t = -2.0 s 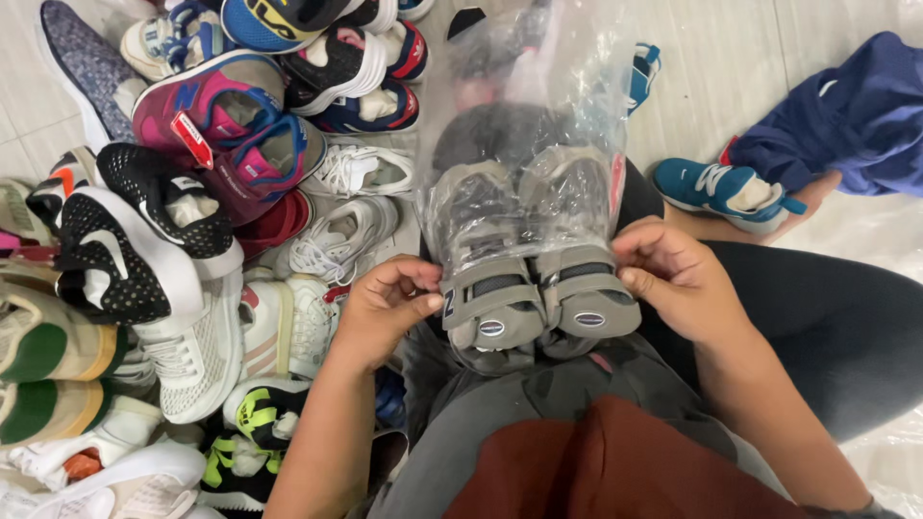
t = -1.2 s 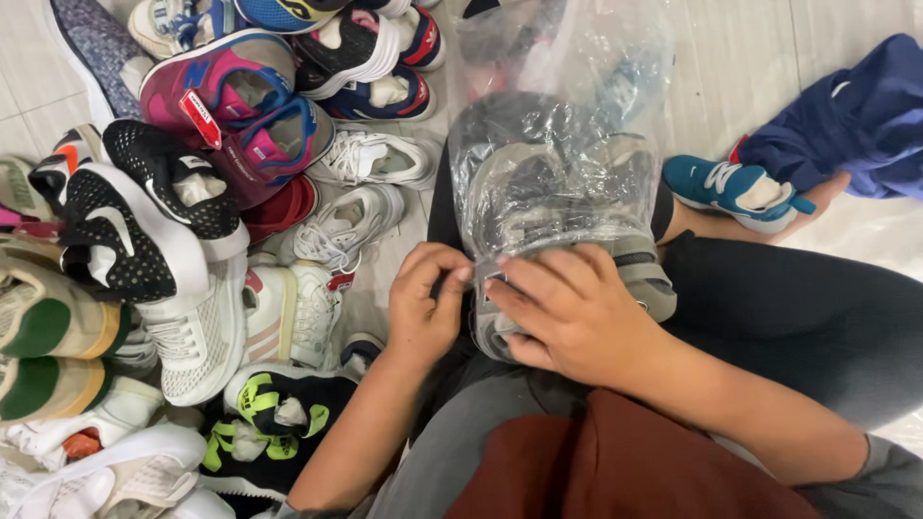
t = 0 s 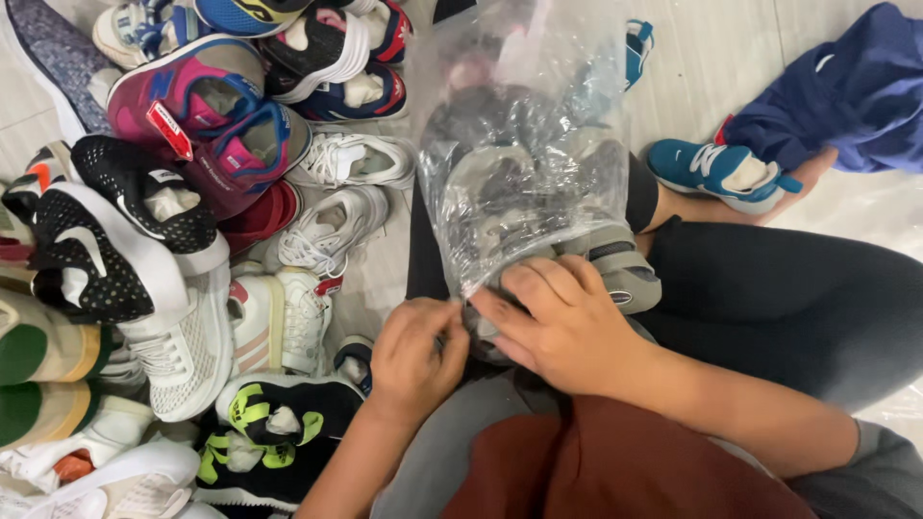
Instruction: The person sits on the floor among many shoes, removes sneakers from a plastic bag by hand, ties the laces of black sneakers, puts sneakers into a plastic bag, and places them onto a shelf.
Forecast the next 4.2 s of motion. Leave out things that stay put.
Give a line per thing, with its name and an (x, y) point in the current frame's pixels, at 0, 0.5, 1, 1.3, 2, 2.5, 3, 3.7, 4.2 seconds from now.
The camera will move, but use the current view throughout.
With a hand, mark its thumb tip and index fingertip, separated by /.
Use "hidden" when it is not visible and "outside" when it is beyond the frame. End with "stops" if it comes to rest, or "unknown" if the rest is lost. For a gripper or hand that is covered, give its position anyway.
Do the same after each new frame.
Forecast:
pair of grey sneakers: (541, 234) (537, 227) (537, 220) (533, 228) (531, 231) (539, 286) (632, 229) (724, 250) (678, 242)
clear plastic bag: (522, 144) (520, 137) (536, 124) (554, 145) (540, 150) (562, 191) (664, 147) (767, 165) (727, 141)
left hand: (454, 319)/(457, 313) (466, 298)/(460, 301) (600, 307)/(603, 263) (577, 299)/(558, 297) (436, 312)/(438, 301) (435, 341)/(448, 353) (511, 244)/(524, 279) (629, 276)/(611, 280) (599, 228)/(600, 245)
right hand: (497, 338)/(479, 304) (625, 244)/(622, 223) (624, 227)/(615, 231) (607, 297)/(602, 296) (623, 274)/(623, 268) (626, 335)/(624, 340) (718, 276)/(711, 270) (805, 318)/(783, 317) (740, 272)/(755, 262)

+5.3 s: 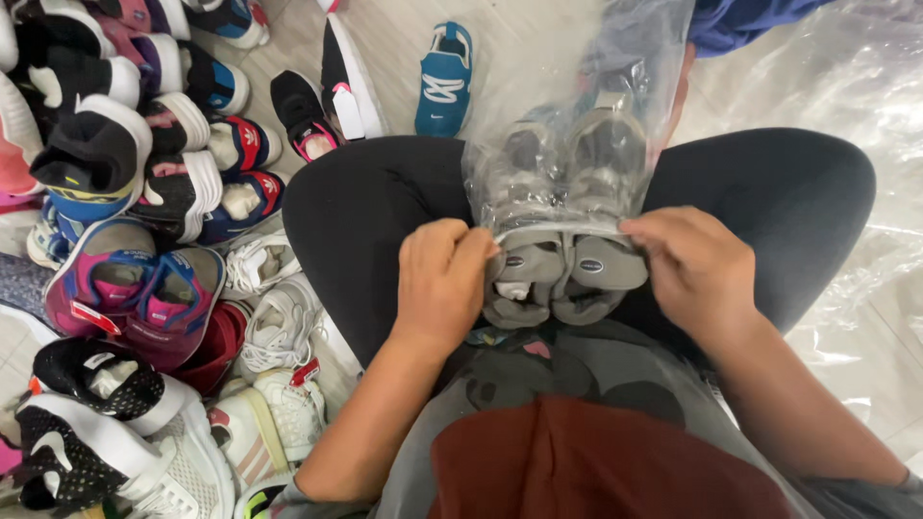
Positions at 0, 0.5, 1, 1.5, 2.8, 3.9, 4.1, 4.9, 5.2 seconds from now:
pair of grey sneakers: (562, 216) (547, 230) (537, 234) (540, 220) (629, 197) (595, 226) (591, 219) (535, 109) (557, 130)
clear plastic bag: (574, 123) (561, 145) (556, 169) (532, 143) (632, 133) (595, 173) (578, 180) (556, 138) (564, 176)
left hand: (487, 245)/(480, 257) (506, 308)/(490, 290) (488, 315)/(469, 313) (511, 347)/(489, 314) (586, 264)/(540, 249) (539, 290)/(492, 284) (550, 306)/(509, 317) (565, 291)/(531, 311) (532, 339)/(505, 346)
right hand: (658, 236)/(628, 237) (602, 298)/(631, 270) (593, 305)/(620, 289) (599, 264)/(615, 238) (720, 206)/(703, 196) (615, 296)/(649, 238) (614, 262)/(657, 243) (521, 221)/(515, 211) (636, 304)/(637, 310)

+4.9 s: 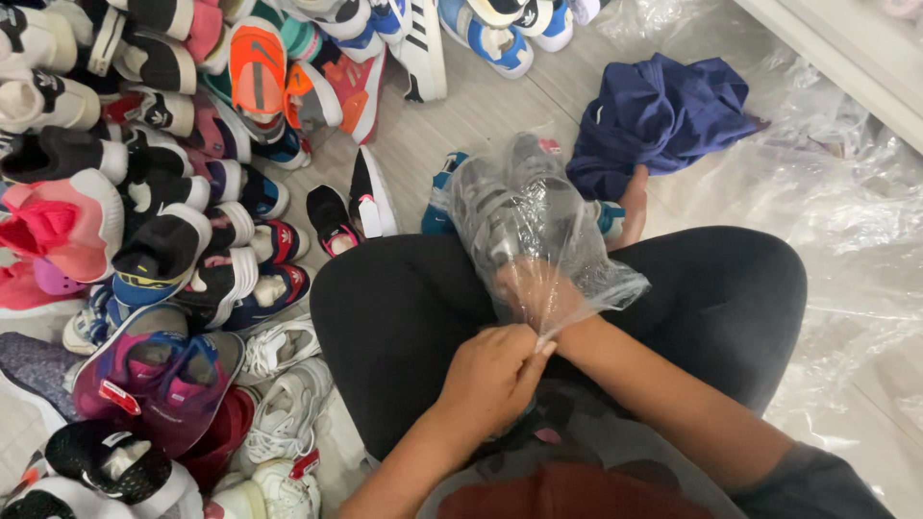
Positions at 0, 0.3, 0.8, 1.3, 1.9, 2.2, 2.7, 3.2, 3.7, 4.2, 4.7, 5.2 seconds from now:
pair of grey sneakers: (519, 216) (535, 231) (552, 273) (557, 266) (550, 211) (555, 207) (553, 200) (562, 205) (544, 187) (556, 173) (555, 178) (550, 187)
clear plastic bag: (537, 238) (544, 266) (556, 289) (557, 280) (550, 203) (552, 203) (559, 216) (564, 215) (546, 190) (558, 177) (555, 181) (550, 189)
left hand: (550, 360)/(522, 379) (525, 411)/(501, 417) (515, 400)/(487, 381) (549, 359)/(559, 296) (518, 224)/(501, 172) (516, 244)/(532, 226) (520, 302)/(467, 171) (614, 308)/(615, 299) (590, 197)/(573, 189) (601, 255)/(588, 218) (592, 233)/(581, 233) (551, 206)/(549, 208)
right hand: (512, 307)/(508, 299) (611, 371)/(614, 379) (613, 336)/(608, 299) (571, 314)/(567, 266) (603, 204)/(594, 187) (596, 177)/(593, 178) (657, 185)/(650, 161) (662, 195)/(647, 181) (581, 209)/(587, 211) (595, 217)/(587, 219) (586, 205)/(581, 192) (552, 229)/(549, 232)

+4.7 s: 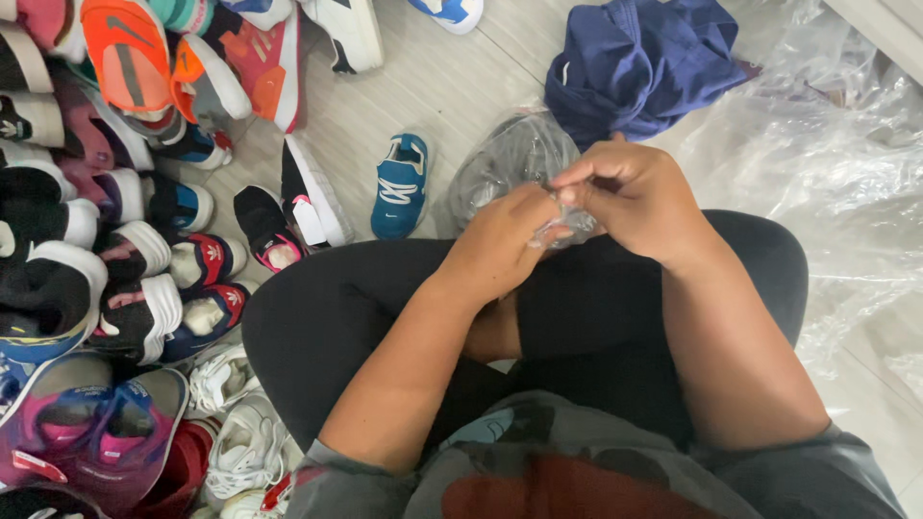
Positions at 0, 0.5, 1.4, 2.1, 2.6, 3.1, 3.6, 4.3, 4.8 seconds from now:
pair of grey sneakers: (515, 170) (512, 180) (502, 174) (499, 185) (499, 187) (519, 223) (533, 283) (493, 348) (408, 127)
clear plastic bag: (516, 170) (512, 180) (502, 169) (499, 182) (502, 187) (519, 219) (533, 283) (495, 339) (407, 117)
navy blue cloth: (642, 65) (642, 65) (642, 65) (642, 65) (642, 65) (642, 65) (642, 65) (642, 65) (625, 90)
left hand: (566, 231)/(554, 229) (515, 198)/(513, 200) (530, 207)/(518, 206) (520, 213)/(505, 229) (536, 258)/(523, 275) (501, 282)/(470, 254) (532, 347)/(456, 262) (416, 431)/(372, 301) (362, 184)/(315, 164)
right hand: (556, 198)/(550, 183) (516, 234)/(513, 240) (524, 195)/(521, 175) (535, 165)/(538, 176) (545, 148)/(552, 160) (686, 360)/(678, 339) (604, 237)/(615, 202) (551, 279)/(558, 277) (583, 99)/(608, 89)

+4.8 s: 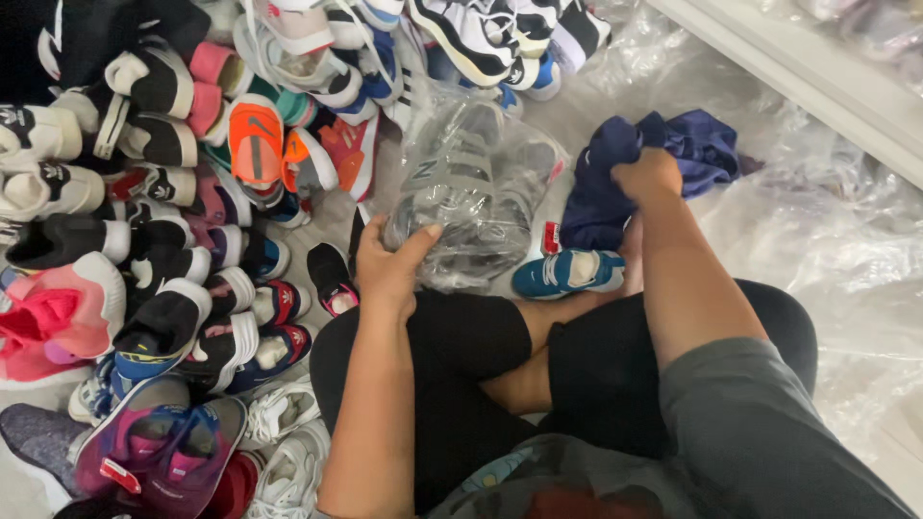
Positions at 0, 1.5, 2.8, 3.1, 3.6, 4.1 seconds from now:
pair of grey sneakers: (469, 195) (411, 349) (472, 347) (550, 397) (716, 491) (725, 314)
clear plastic bag: (469, 187) (407, 343) (475, 344) (552, 389) (720, 484) (723, 319)
navy blue cloth: (646, 170) (523, 293) (533, 160) (532, 177) stops
left hand: (432, 237)/(392, 221) (384, 390)/(342, 367) (398, 419)/(405, 397) (473, 447)/(445, 378) outside/(604, 369) (631, 291)/(613, 244)
right hand: (610, 177)/(631, 169) (453, 263)/(476, 251) (549, 188)/(570, 166) (715, 372)/(632, 368) outside/(741, 436) (767, 419)/(753, 385)

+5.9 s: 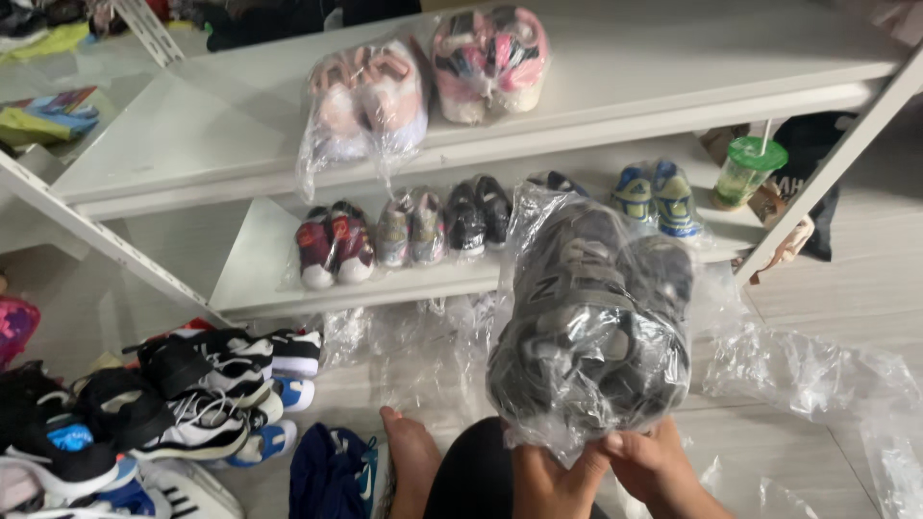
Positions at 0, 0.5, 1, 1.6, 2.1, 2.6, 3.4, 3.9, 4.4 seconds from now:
pair of grey sneakers: (594, 329) (635, 65) (620, 52) hidden hidden hidden hidden hidden hidden
clear plastic bag: (594, 324) (638, 65) (622, 52) hidden hidden hidden hidden hidden hidden
black Nike sneaker with blue stuffing: (50, 432) (50, 432) (50, 432) (50, 432) (50, 432) (50, 432) (50, 459) outside outside
left hand: (472, 481)/(440, 435) (600, 469)/(567, 453) unknown
right hand: (609, 444)/(592, 386) (688, 84)/(735, 57) (628, 112)/(657, 50) outside outside outside (97, 502)/(109, 460) outside outside

